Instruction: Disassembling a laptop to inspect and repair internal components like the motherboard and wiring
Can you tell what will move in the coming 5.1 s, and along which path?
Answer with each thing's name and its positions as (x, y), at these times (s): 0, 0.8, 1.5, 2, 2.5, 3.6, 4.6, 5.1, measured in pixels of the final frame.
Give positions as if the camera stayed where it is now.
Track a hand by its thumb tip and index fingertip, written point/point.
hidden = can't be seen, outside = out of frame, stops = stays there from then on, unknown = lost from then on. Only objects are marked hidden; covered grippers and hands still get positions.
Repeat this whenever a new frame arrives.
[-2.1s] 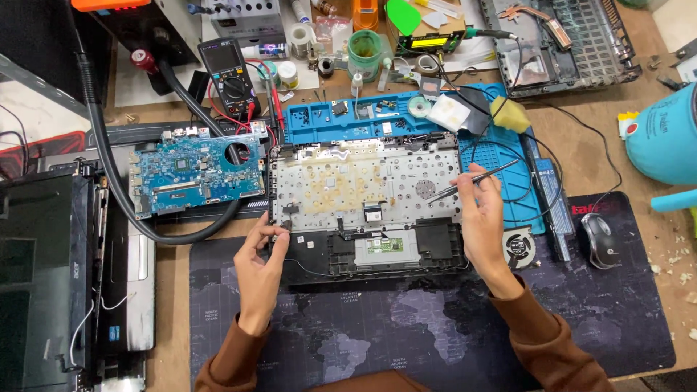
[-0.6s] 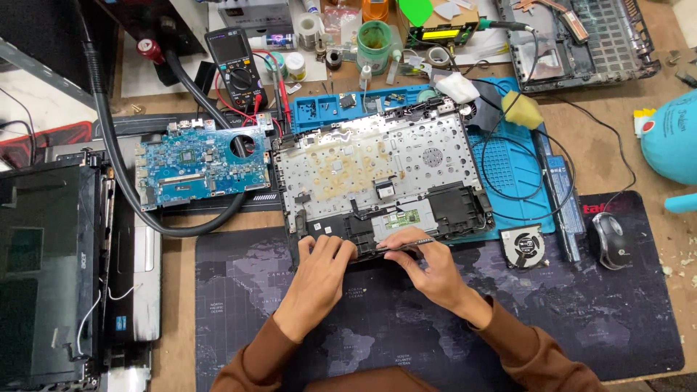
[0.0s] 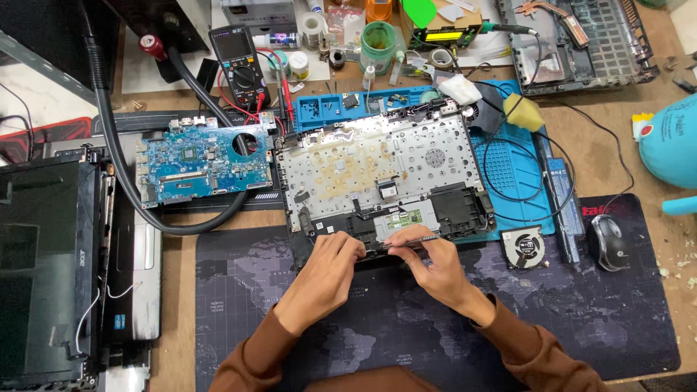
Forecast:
metal tweezers: (412, 241) (423, 231) (424, 236) (437, 227) (463, 236) (477, 229) (495, 217) (505, 222)
left hand: (351, 257)/(361, 258) (378, 250)/(376, 250) (379, 251)/(378, 251) (386, 253)/(389, 239) (410, 256)/(408, 249) (427, 243)/(424, 242) (434, 231)/(436, 231) (440, 241)/(447, 229)
right hand: (393, 249)/(394, 244) (412, 238)/(416, 230) (407, 243)/(409, 236) (426, 233)/(428, 226) (449, 240)/(454, 233) (462, 234)/(467, 228) (479, 220)/(481, 216) (490, 226)/(496, 223)

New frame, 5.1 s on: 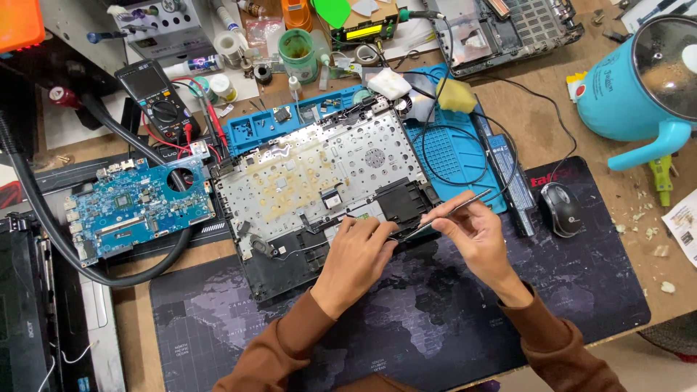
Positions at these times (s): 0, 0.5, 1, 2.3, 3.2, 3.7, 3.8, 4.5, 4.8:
metal tweezers: (446, 213) (490, 191) (489, 189) (443, 196) (362, 207) (283, 220) (274, 222) (223, 241) (253, 229)
black laptop speaker set with wire: (261, 247) (261, 247) (261, 247) (265, 249) (309, 231) (278, 238) (269, 237) (206, 271) (201, 276)
left hand: (392, 242)/(395, 229) (406, 243)/(406, 237) (408, 242)/(409, 236) (280, 247)/(265, 229) (254, 256)/(267, 236) (268, 263)/(251, 224) (262, 265)/(245, 229) (183, 299)/(178, 266) (213, 269)/(189, 248)
right hand: (434, 220)/(439, 215) (477, 193)/(482, 189) (477, 188)/(481, 185) (426, 208)/(436, 195) (342, 230)/(339, 207) (262, 254)/(268, 235) (253, 256)/(262, 239) (205, 258)/(211, 257) (244, 237)/(243, 252)

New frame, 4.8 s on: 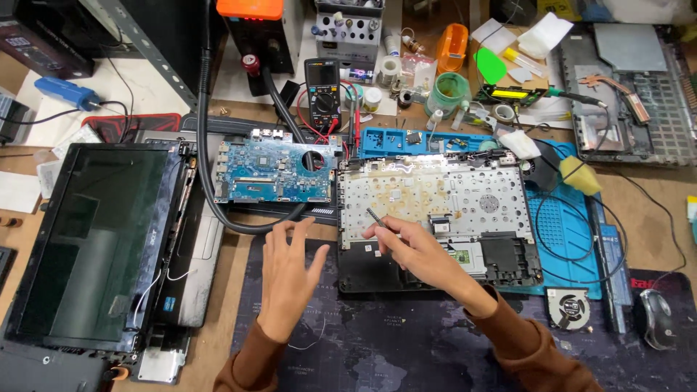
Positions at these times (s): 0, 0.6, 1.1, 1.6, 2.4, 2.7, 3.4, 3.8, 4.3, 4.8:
laptop palmrest with metal keyboard plate: (436, 223) (435, 223) (437, 223) (436, 225) (484, 224) (551, 187) outside outside (671, 83) (654, 89)
metal tweezers: (383, 224) (538, 219) (540, 222) (541, 221) hidden hidden hidden (692, 178) (681, 155) (649, 187)
left hand: (324, 246)/(312, 221) (360, 235)/(352, 211) (362, 230)/(354, 210) (355, 220)/(350, 205) (371, 188)/(372, 157) (453, 95)/(455, 77) (682, 91)/(627, 93) (661, 130)/(609, 120) (651, 129)/(583, 126) (654, 137)/(587, 127)
right hand: (377, 229)/(363, 241) (522, 224)/(529, 216) (524, 223)/(531, 215) (524, 217)/(523, 213) (615, 250)/(603, 239) (679, 265)/(653, 252) outside outside (687, 127)/(688, 135) (650, 153)/(644, 166)

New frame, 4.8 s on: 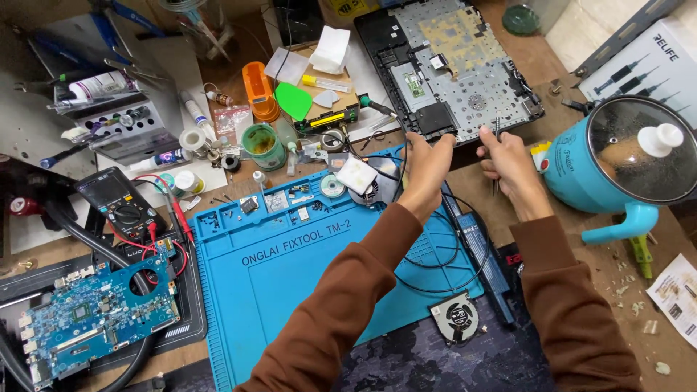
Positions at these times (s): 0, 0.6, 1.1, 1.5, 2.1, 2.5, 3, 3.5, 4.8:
metal tweezers: (495, 158) (497, 164) (364, 239) (222, 346) (181, 372) (216, 339) (316, 270) (480, 137) (456, 263)
black laptop speaker set with wire: outside outside outside outside (181, 363) (203, 317) (277, 261) (433, 130) (429, 131)
left hand: (452, 137)/(406, 134) (453, 158)/(442, 138) (331, 274)/(343, 252) (200, 348)/(198, 339) outside/(162, 383) (193, 345)/(185, 328) (288, 278)/(282, 268) (375, 225)/(373, 202) (452, 287)/(466, 267)
right hand: (482, 127)/(485, 138) (480, 135)/(477, 151) (333, 244)/(337, 247) (216, 372)/(215, 367) outside/(173, 388) (184, 370)/(190, 349) (282, 296)/(292, 277) (434, 148)/(448, 139) (496, 270)/(502, 252)

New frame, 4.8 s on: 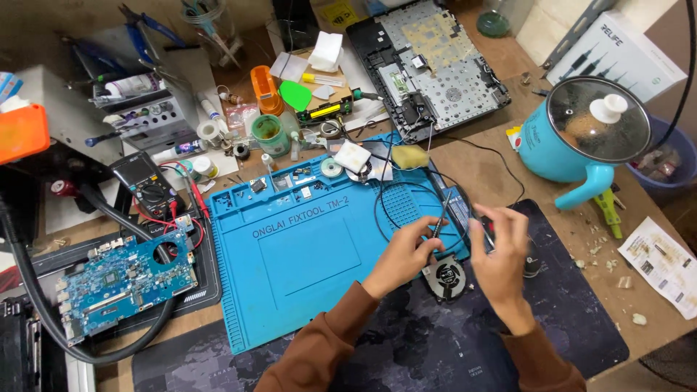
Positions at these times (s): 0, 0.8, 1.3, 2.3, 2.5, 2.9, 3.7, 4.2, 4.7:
metal tweezers: (441, 218) (435, 222) (434, 220) (425, 218) stops
black wired computer mouse: (528, 259) (518, 250) (525, 250) (516, 251) stops
left hand: (438, 239)/(449, 220) (433, 241)/(444, 227) (433, 240)/(442, 225) (423, 237)/(433, 224) stops
right hand: (475, 220)/(479, 203) (506, 257)/(508, 236) (513, 254)/(538, 230) (504, 257)/(509, 237) (512, 254)/(517, 236) stops

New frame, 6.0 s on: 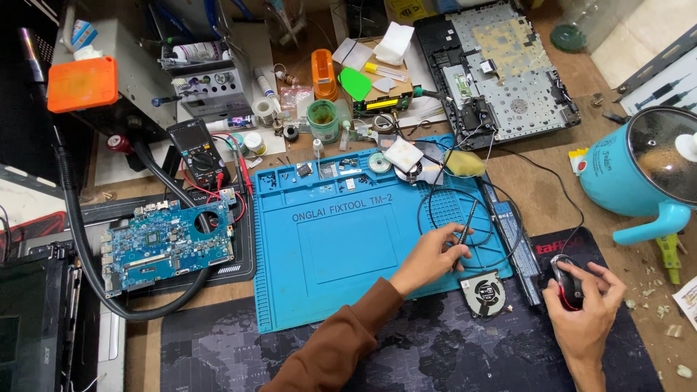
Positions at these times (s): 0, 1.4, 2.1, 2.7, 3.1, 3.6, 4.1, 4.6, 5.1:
metal tweezers: (465, 228) (436, 226) (356, 231) (280, 224) (242, 234) (246, 223) (262, 222) (373, 230) (389, 235)
blue laptop motherboard: (168, 243) (168, 243) (168, 243) (168, 243) (177, 239) (194, 234) (190, 228) (310, 226) (332, 242)
left hand: (466, 246)/(474, 234) (435, 246)/(445, 235) (353, 251)/(356, 225) (225, 232)/(227, 211) (104, 236)/(99, 223) (118, 240)/(112, 231) (110, 240)/(110, 230) (260, 240)/(260, 228) (282, 250)/(283, 240)
right hand: (554, 285)/(563, 265) (553, 274)/(575, 254) (358, 245)/(365, 214) (274, 221)/(266, 212) (233, 246)/(231, 240) (233, 234)/(239, 219) (241, 231)/(243, 217) (357, 231)/(355, 226) (374, 247)/(379, 241)

